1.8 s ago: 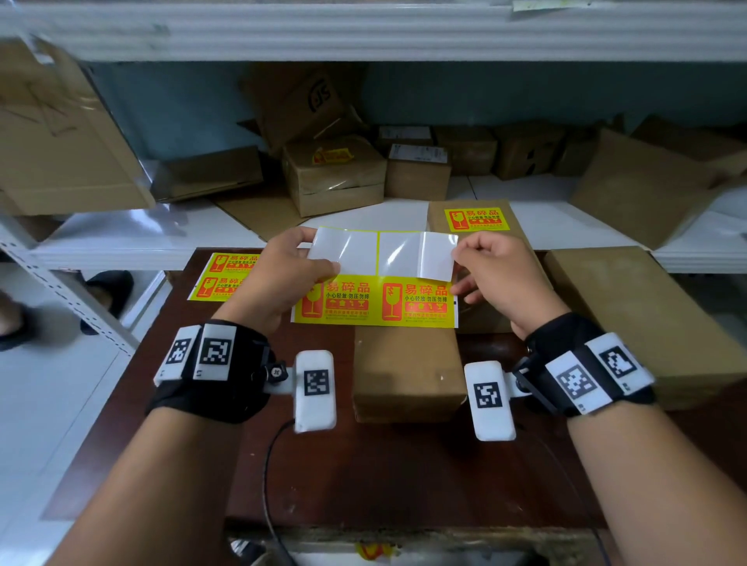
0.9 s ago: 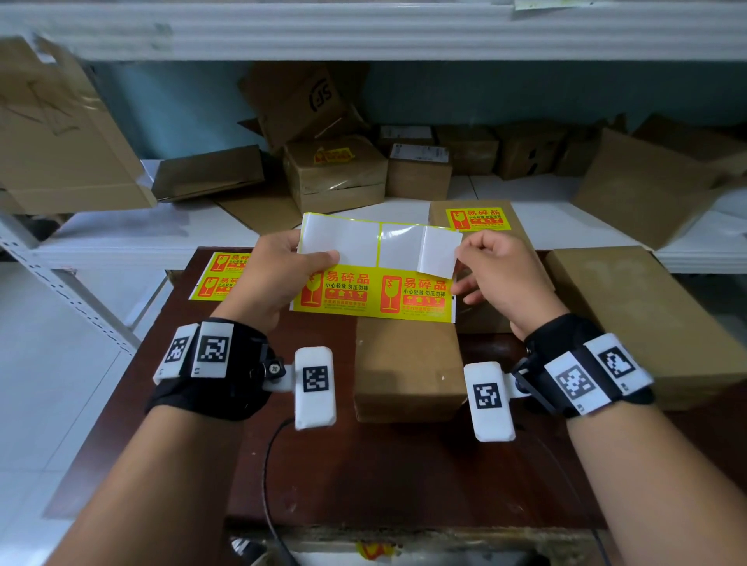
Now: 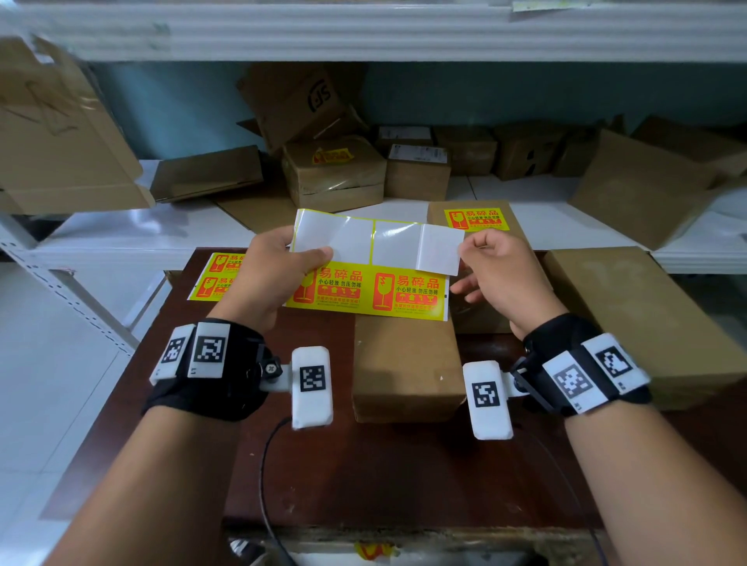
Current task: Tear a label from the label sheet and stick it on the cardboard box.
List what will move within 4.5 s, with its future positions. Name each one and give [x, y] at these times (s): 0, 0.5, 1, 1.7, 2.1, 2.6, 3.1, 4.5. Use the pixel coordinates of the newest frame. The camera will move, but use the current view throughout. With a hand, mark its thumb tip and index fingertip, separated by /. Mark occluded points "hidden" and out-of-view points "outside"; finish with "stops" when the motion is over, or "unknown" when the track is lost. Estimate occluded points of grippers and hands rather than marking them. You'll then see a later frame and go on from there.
yellow label sheet with white backing: [370, 265] [367, 264] [365, 263] [360, 262] [356, 260] [349, 258] [341, 254] [299, 290]
yellow fragile label: [441, 250] [444, 249] [446, 248] [449, 246] [450, 243] [453, 240] [454, 236] [447, 242]
left hand: [330, 250]/[332, 240] [328, 250]/[330, 241] [325, 249]/[327, 240] [322, 247]/[324, 239] [317, 246]/[319, 236] [311, 243]/[311, 235] [302, 238]/[300, 234] [273, 286]/[258, 279]
right hand: [465, 242]/[457, 250] [469, 240]/[460, 247] [474, 240]/[464, 247] [478, 239]/[467, 243] [484, 237]/[470, 242] [489, 237]/[476, 239] [490, 235]/[480, 233] [469, 237]/[459, 235]

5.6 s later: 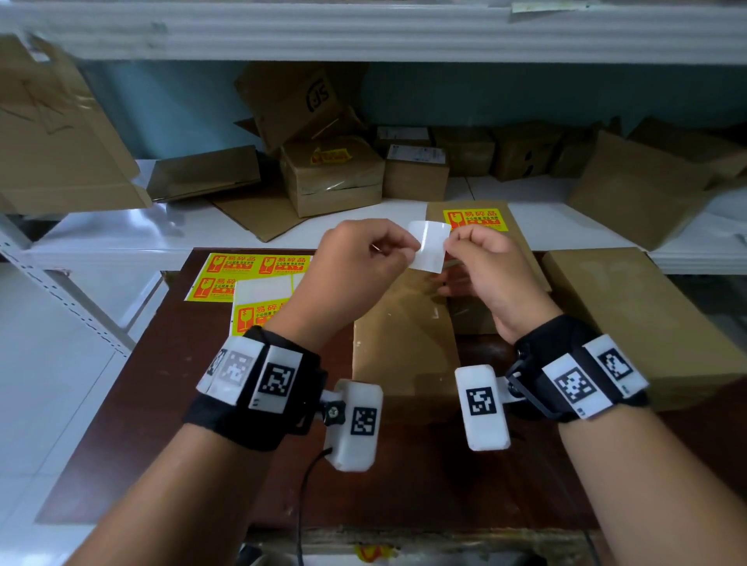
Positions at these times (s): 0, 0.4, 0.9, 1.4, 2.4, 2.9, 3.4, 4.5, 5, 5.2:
yellow fragile label: [428, 245] [426, 238] [412, 232] [406, 236] [406, 263] [406, 267] [403, 265] [400, 290] [399, 298] [400, 299]
left hand: [408, 248]/[419, 248] [412, 246]/[418, 244] [387, 227]/[384, 230] [371, 228]/[370, 235] [371, 246]/[366, 255] [372, 250]/[366, 257] [369, 254]/[363, 256] [373, 280]/[357, 265] [373, 290]/[352, 276] [374, 290]/[352, 279]
right hand: [447, 241]/[438, 248] [428, 245]/[419, 251] [430, 245]/[420, 239] [446, 234]/[447, 233] [442, 249]/[440, 259] [443, 252]/[442, 268] [437, 260]/[441, 262] [424, 288]/[442, 266] [427, 301]/[444, 278] [428, 303]/[446, 280]

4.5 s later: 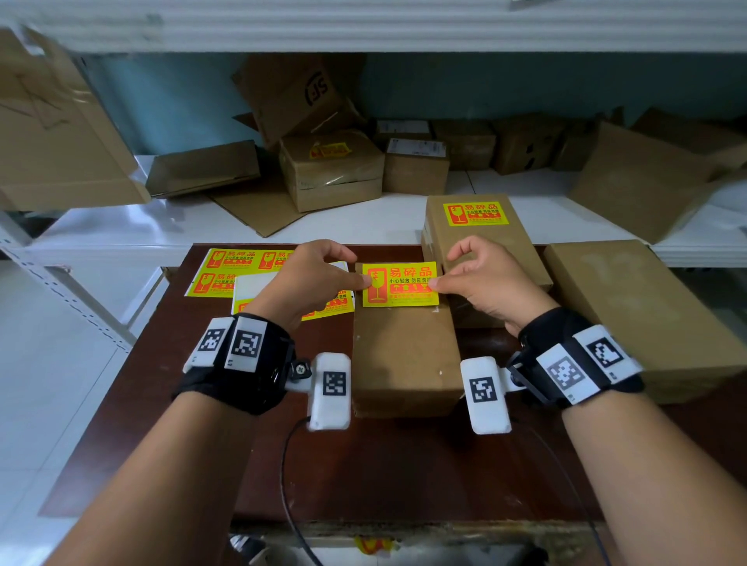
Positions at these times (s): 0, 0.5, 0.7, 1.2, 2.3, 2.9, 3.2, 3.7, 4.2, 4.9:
yellow fragile label: [400, 284] [400, 292] [400, 293] [400, 294] [400, 295] [399, 297] [399, 296] [399, 297] [399, 297] [379, 263]
small brown cardboard box: [406, 337] [406, 337] [406, 337] [406, 337] [406, 337] [406, 337] [406, 337] [406, 337] [406, 337] [379, 291]
left hand: [373, 274]/[356, 259] [373, 284]/[352, 270] [374, 284]/[352, 273] [375, 284]/[352, 276] [376, 290]/[354, 280] [374, 290]/[350, 286] [371, 290]/[345, 284] [362, 292]/[343, 284] [358, 270]/[353, 294] [365, 251]/[357, 256]
right hand: [424, 281]/[443, 260] [427, 295]/[444, 271] [428, 296]/[446, 273] [426, 299]/[444, 275] [427, 300]/[443, 277] [424, 299]/[442, 280] [423, 299]/[446, 281] [431, 298]/[452, 281] [451, 259]/[455, 290] [421, 257]/[419, 262]

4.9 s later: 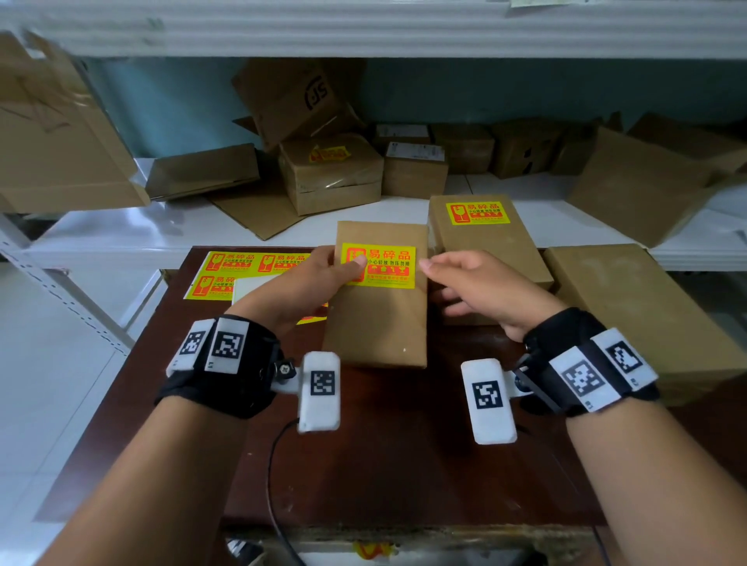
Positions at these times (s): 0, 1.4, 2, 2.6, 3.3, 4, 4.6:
yellow fragile label: [378, 266] [414, 255] [400, 255] [353, 257] [383, 250] [389, 242] [376, 241]
small brown cardboard box: [378, 294] [408, 270] [398, 274] [357, 278] [381, 271] [392, 265] [375, 264]
left hand: [364, 255]/[357, 260] [396, 251]/[364, 207] [378, 245]/[350, 217] [373, 234]/[320, 222] [332, 215]/[344, 225] [357, 220]/[346, 209] [328, 218]/[336, 207]
right hand: [420, 261]/[418, 266] [399, 223]/[457, 215] [416, 218]/[440, 220] [406, 232]/[410, 219] [405, 232]/[420, 217] [439, 218]/[436, 211] [417, 225]/[420, 208]

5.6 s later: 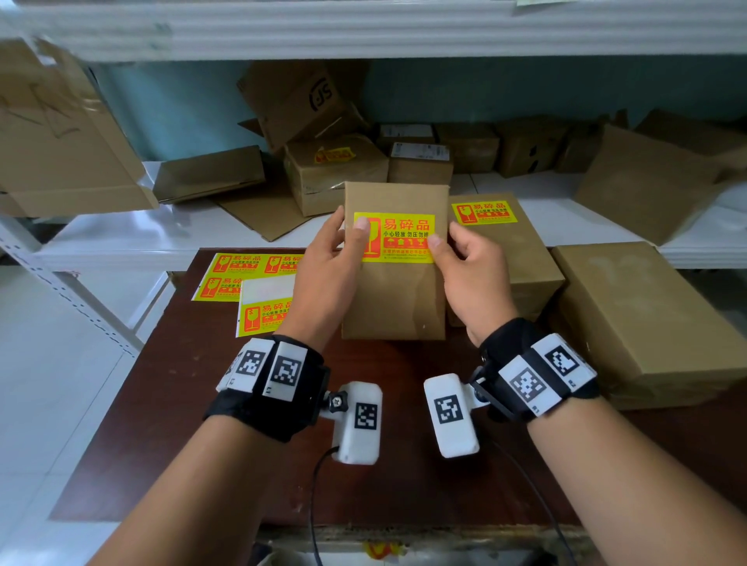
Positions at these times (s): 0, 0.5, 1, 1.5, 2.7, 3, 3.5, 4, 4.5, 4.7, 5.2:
yellow fragile label: [393, 237] [386, 237] [398, 228] [415, 230] [380, 237] [391, 239] [395, 234] [375, 235] [389, 232] [405, 233] [405, 235]
small brown cardboard box: [394, 261] [385, 260] [403, 254] [416, 254] [382, 259] [395, 260] [400, 256] [377, 257] [389, 256] [407, 256] [408, 257]
left hand: [367, 215]/[355, 203] [377, 240]/[350, 205] [356, 222]/[348, 197] [371, 215]/[377, 190] [355, 235]/[354, 210] [339, 239]/[360, 209] [349, 233]/[347, 204] [385, 244]/[339, 208] [343, 233]/[351, 201] [359, 217]/[358, 199] [367, 230]/[376, 202]
right hand: [432, 233]/[426, 219] [419, 232]/[421, 214] [399, 233]/[433, 204] [404, 235]/[450, 210] [427, 243]/[438, 202] [432, 237]/[440, 205] [419, 239]/[451, 195] [414, 247]/[435, 202] [427, 239]/[439, 202] [408, 236]/[439, 206] [422, 242]/[450, 204]

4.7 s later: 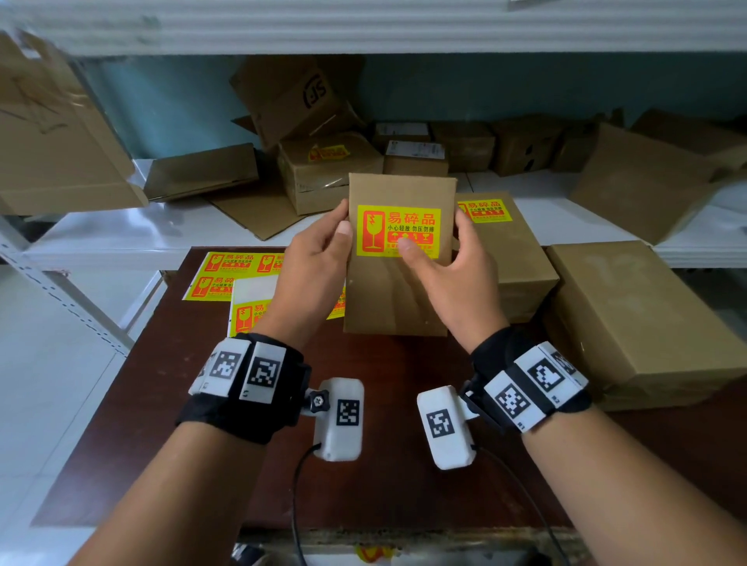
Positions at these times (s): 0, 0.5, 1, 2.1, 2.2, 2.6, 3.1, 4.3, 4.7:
yellow fragile label: [398, 231] [398, 233] [375, 240] [402, 246] [383, 246] [379, 251] [400, 259] [390, 254] [390, 252]
small brown cardboard box: [399, 254] [400, 256] [378, 259] [403, 266] [387, 266] [379, 271] [400, 265] [389, 273] [390, 272]
left hand: [350, 215]/[350, 197] [359, 229]/[367, 200] [375, 236]/[340, 214] [355, 222]/[359, 218] [360, 222]/[346, 217] [341, 223]/[335, 225] [343, 217]/[352, 239] [349, 225]/[343, 220] [335, 226]/[346, 216]
right hand: [400, 234]/[433, 204] [415, 241]/[444, 202] [426, 242]/[434, 205] [430, 230]/[439, 213] [440, 232]/[437, 210] [412, 231]/[425, 215] [410, 235]/[450, 222] [437, 229]/[437, 221] [436, 229]/[437, 219]

